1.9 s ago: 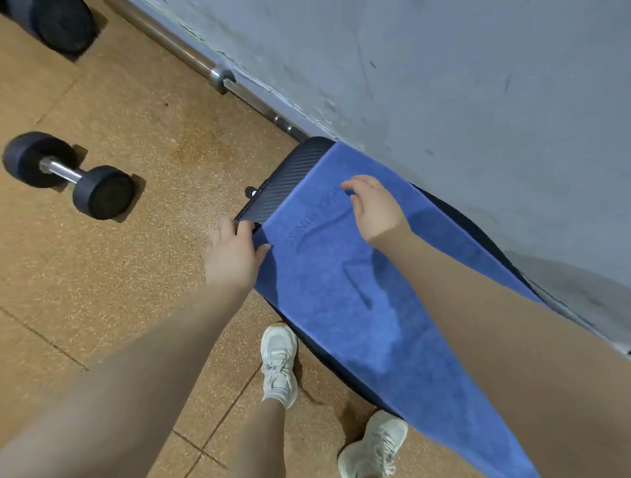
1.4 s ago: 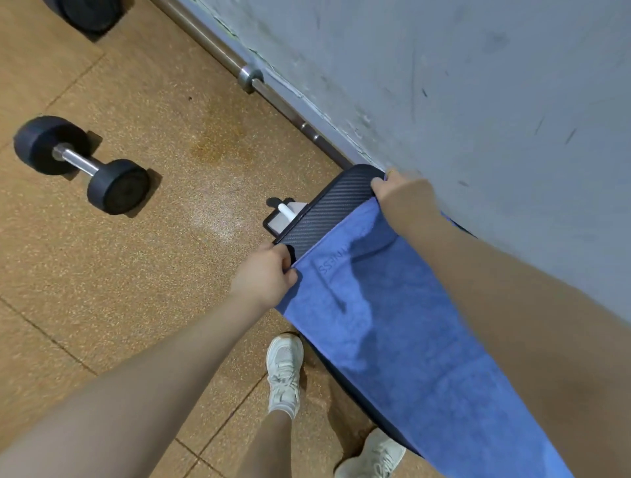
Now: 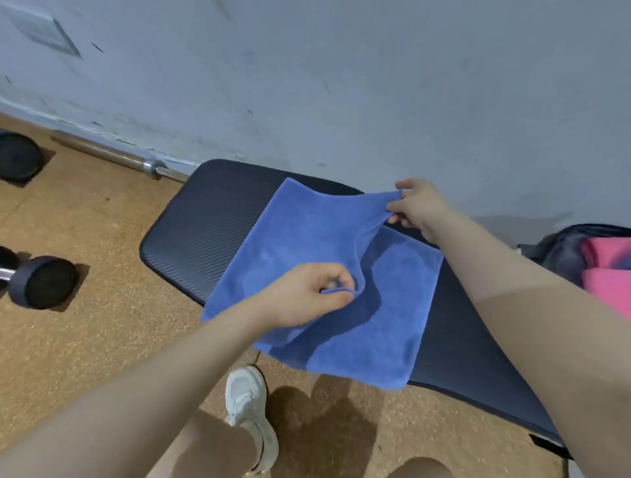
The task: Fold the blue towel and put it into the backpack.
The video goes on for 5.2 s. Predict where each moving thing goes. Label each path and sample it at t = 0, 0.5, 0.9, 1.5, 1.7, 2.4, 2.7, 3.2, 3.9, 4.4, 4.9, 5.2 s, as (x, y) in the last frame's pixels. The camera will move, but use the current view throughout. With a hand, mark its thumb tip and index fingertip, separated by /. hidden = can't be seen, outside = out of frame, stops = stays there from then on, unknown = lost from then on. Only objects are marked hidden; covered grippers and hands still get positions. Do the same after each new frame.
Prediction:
blue towel: (330, 251) (344, 274) (351, 301) (338, 298) (341, 296) (361, 293) (370, 283) (373, 282) (378, 290) (363, 283) (353, 286) (356, 291)
left hand: (352, 292)/(350, 298) (425, 356)/(424, 358) (376, 255)/(377, 262) (325, 199)/(318, 194) (328, 198)/(316, 199) (331, 186)/(335, 185) (331, 170)/(337, 167) (338, 214)/(333, 213) (292, 266)/(281, 265) (280, 260)/(277, 274) (281, 272)/(268, 272) (271, 304)/(261, 302)
right hand: (392, 209)/(392, 190) (440, 247)/(447, 254) (436, 258)/(432, 258) (436, 258)/(435, 254) (449, 249)/(446, 247) (449, 241)/(453, 244) (472, 222)/(470, 218) (465, 269)/(466, 257) (439, 327)/(456, 339) (435, 331)/(451, 321) (423, 361)/(430, 374) (436, 377)/(437, 387)

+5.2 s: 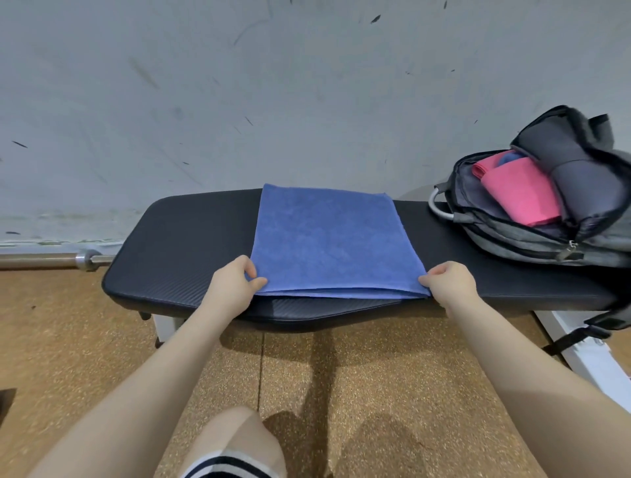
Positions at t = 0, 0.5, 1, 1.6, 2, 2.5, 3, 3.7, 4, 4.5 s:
blue towel: (333, 241) (330, 245) (329, 255) (317, 272) (325, 250) (328, 245) (319, 246) (328, 246) (327, 245) (330, 265)
left hand: (263, 275)/(253, 275) (307, 310)/(292, 264) (273, 320)/(274, 301) (236, 278)/(238, 291) (249, 210)/(251, 218) (260, 206)/(258, 212) (302, 227)/(298, 209) (261, 231)/(244, 231) (263, 243)/(247, 253) (270, 254)/(258, 225)
right hand: (426, 283)/(430, 284) (340, 314)/(344, 265) (429, 303)/(408, 290) (417, 305)/(422, 311) (400, 223)/(399, 234) (394, 211)/(402, 222) (324, 225)/(331, 204) (400, 243)/(413, 236) (401, 255)/(408, 260) (392, 262)/(397, 259)

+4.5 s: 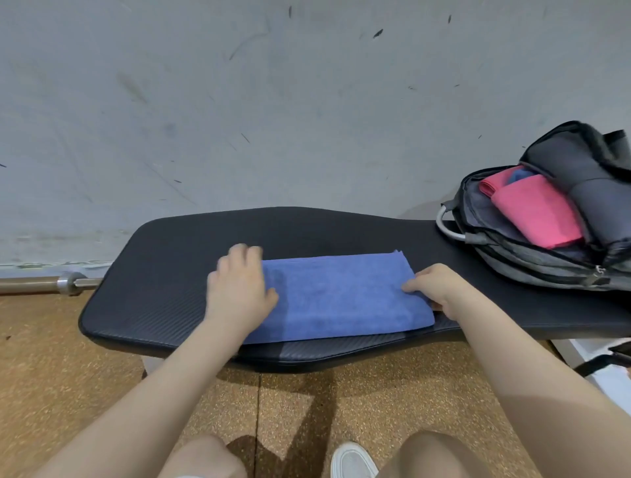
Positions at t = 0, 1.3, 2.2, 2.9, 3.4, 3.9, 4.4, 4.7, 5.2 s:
blue towel: (335, 296) (293, 295) (323, 288) (336, 291) (323, 292) (393, 298) (543, 238) (552, 199) (542, 190)
gray backpack: (557, 217) (557, 217) (557, 217) (557, 217) (557, 217) (557, 217) (557, 217) outside outside
left hand: (269, 285)/(255, 253) (287, 299)/(279, 271) (332, 270)/(308, 234) (356, 324)/(333, 250) (318, 292)/(324, 270) (373, 316)/(385, 282) (571, 242)/(569, 193) (552, 187)/(525, 156) (544, 174)/(512, 151)
right hand: (403, 290)/(408, 288) (304, 282)/(303, 265) (341, 250)/(328, 244) (340, 275)/(382, 247) (350, 356)/(339, 296) (416, 302)/(414, 286) (549, 191)/(543, 202) (561, 169)/(567, 158) (571, 192)/(573, 179)

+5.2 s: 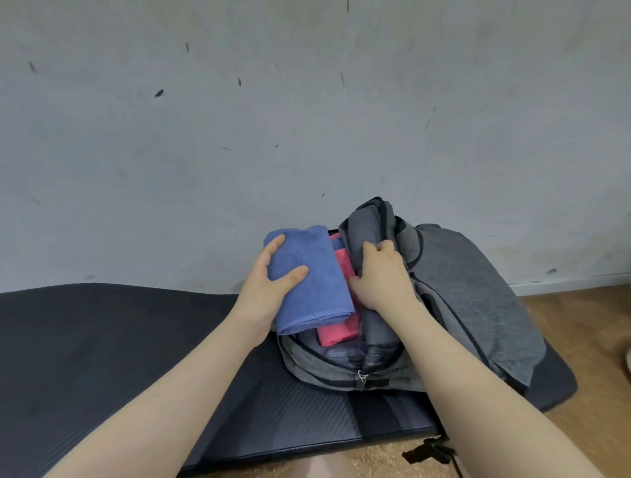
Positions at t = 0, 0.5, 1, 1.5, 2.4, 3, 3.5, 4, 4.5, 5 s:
blue towel: (312, 279) (355, 285) (335, 301) (327, 301) (381, 296) (376, 278) (371, 270) (343, 271) stops
gray backpack: (424, 301) (408, 325) (383, 331) (369, 327) (404, 326) (403, 321) (399, 309) (401, 312) (393, 313) (434, 276)
left hand: (305, 263)/(284, 232) (354, 278)/(335, 245) (336, 313)/(333, 267) (314, 325)/(324, 273) (395, 296)/(384, 257) (385, 322)/(383, 269) (383, 308)/(396, 267) (361, 345)/(348, 281) (318, 320)/(328, 293) (331, 213)/(346, 206)
right hand: (357, 274)/(365, 257) (395, 267)/(387, 229) (336, 269)/(368, 242) (358, 302)/(372, 253) (391, 256)/(392, 231) (395, 250)/(390, 236) (389, 244)/(377, 231) (387, 257)/(376, 243) (341, 287)/(360, 261) (412, 213)/(422, 205)

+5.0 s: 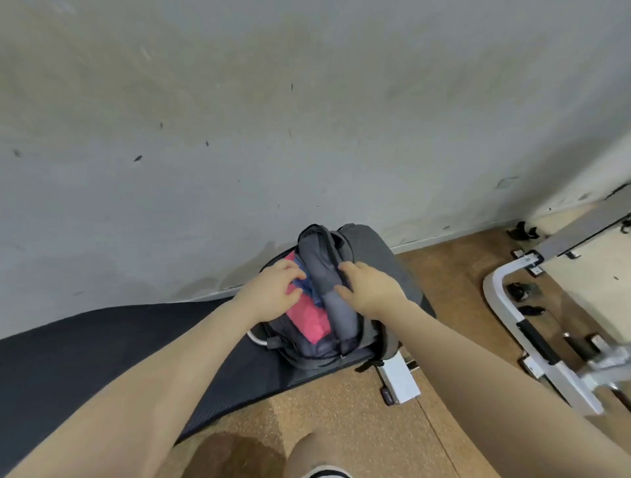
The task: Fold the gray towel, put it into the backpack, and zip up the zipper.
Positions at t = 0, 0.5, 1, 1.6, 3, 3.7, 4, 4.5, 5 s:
left hand: (297, 289)/(304, 276) (615, 278)/(609, 280) outside outside outside outside outside unknown
right hand: (337, 284)/(343, 269) outside/(628, 324) outside outside outside outside outside unknown

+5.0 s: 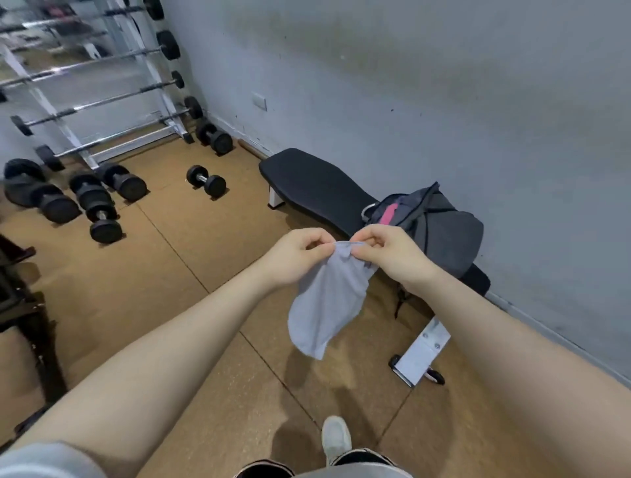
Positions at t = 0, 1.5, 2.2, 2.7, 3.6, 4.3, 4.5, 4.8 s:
gray towel: (330, 294) (311, 147) (304, 175) (291, 157) (301, 169) (317, 177) stops
left hand: (333, 244)/(338, 254) (294, 132)/(286, 132) (283, 168)/(279, 167) (278, 154)/(275, 153) (313, 185)/(311, 191) (347, 211)/(350, 211) (358, 207)/(365, 200) (319, 185)/(327, 179)
right hand: (352, 249)/(348, 247) (327, 156)/(335, 154) (300, 158)/(303, 156) (299, 157)/(295, 155) (346, 193)/(353, 194) (367, 198)/(367, 198) (381, 198)/(382, 201) (344, 181)/(344, 181)

